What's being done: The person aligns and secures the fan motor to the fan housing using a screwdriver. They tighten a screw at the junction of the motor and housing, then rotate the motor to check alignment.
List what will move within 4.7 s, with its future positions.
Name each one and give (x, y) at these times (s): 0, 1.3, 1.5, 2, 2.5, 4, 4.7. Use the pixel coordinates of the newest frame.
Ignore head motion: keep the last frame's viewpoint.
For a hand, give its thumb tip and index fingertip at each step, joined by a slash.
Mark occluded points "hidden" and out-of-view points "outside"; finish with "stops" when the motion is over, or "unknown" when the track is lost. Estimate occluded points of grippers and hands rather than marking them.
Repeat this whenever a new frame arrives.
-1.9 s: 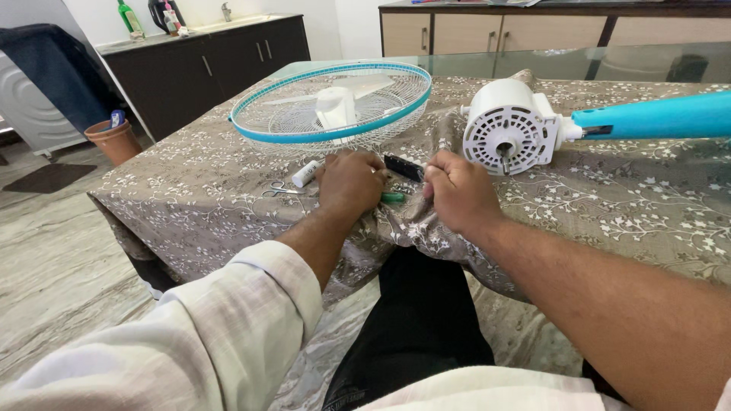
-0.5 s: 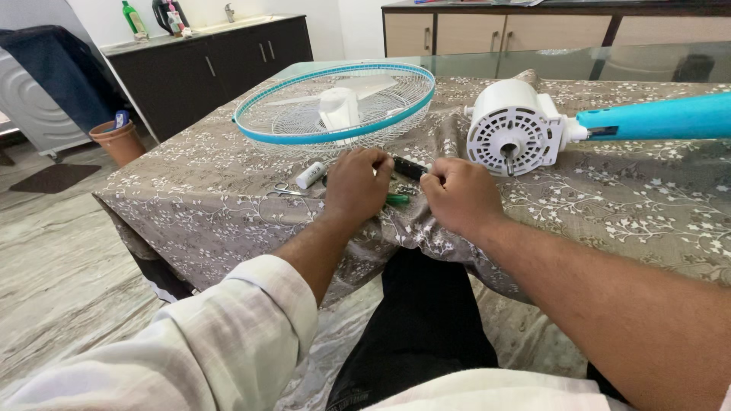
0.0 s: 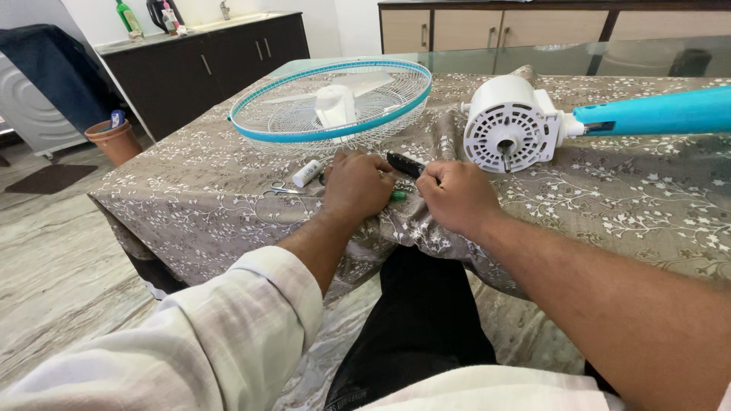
white fan motor: (509, 126) (509, 126) (509, 126) (509, 126) (509, 126) (524, 120) (567, 141)
turquoise fan stand with base: (674, 113) (674, 113) (674, 113) (674, 113) (674, 113) (674, 113) outside
left hand: (394, 177)/(388, 172) (380, 154)/(374, 154) (386, 159)/(381, 158) (573, 183)/(571, 174) (602, 192)/(589, 155) (510, 142)/(520, 139) (606, 48)/(597, 60)
right hand: (423, 180)/(425, 191) (696, 165)/(652, 176) (720, 158)/(642, 169) (690, 153)/(624, 172) (691, 151)/(641, 180) (670, 159)/(649, 180) (666, 154)/(647, 174)

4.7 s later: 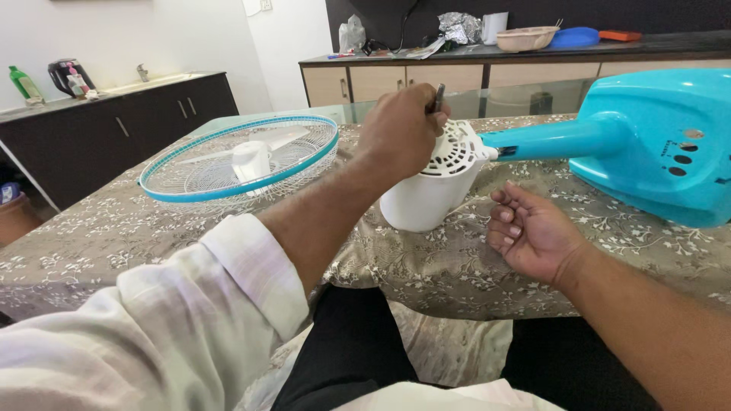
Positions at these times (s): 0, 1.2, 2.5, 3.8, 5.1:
white fan motor: (434, 179) (433, 181) (417, 177) stops
turquoise fan stand with base: (634, 137) (645, 154) stops
left hand: (439, 110)/(438, 118) (438, 124)/(436, 124) (416, 120)/(412, 120) (428, 204)/(361, 144) (434, 110)/(419, 129)
right hand: (508, 181)/(499, 198) (503, 186)/(487, 201) (559, 191)/(554, 185) (520, 220)/(523, 226) (575, 188)/(573, 187)

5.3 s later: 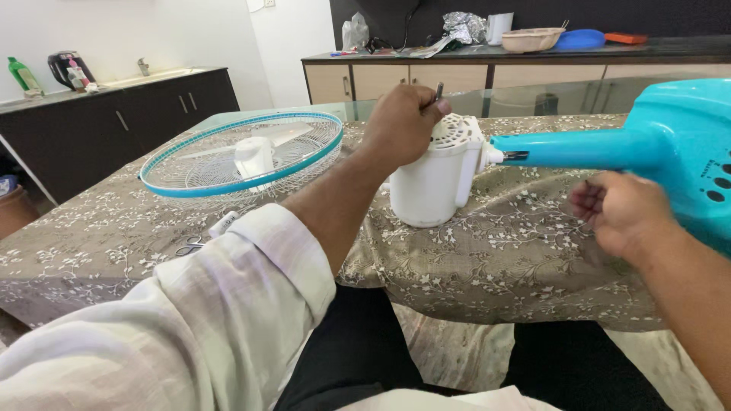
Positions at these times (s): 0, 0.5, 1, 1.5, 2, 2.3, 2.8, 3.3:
white fan motor: (434, 171) (448, 160) (444, 163) (442, 166) (452, 177) (449, 175) stops
turquoise fan stand with base: (657, 151) (647, 130) (646, 144) (649, 150) (627, 131) (637, 136) (650, 145) (650, 145)
small metal screw: hidden hidden (557, 198) (533, 154) hidden hidden hidden hidden
left hand: (448, 102)/(434, 118) (457, 109)/(447, 115) (451, 110)/(443, 120) (455, 113)/(440, 131) (477, 113)/(460, 123) (471, 107)/(464, 125) (459, 109)/(453, 124) (458, 128)/(457, 123)
right hand: (596, 176)/(591, 178) (591, 160)/(586, 168) (553, 176)/(546, 177) (539, 149)/(540, 147) (535, 143)/(535, 143) (536, 149)/(536, 152) (516, 167)/(519, 164) (505, 170)/(505, 168)

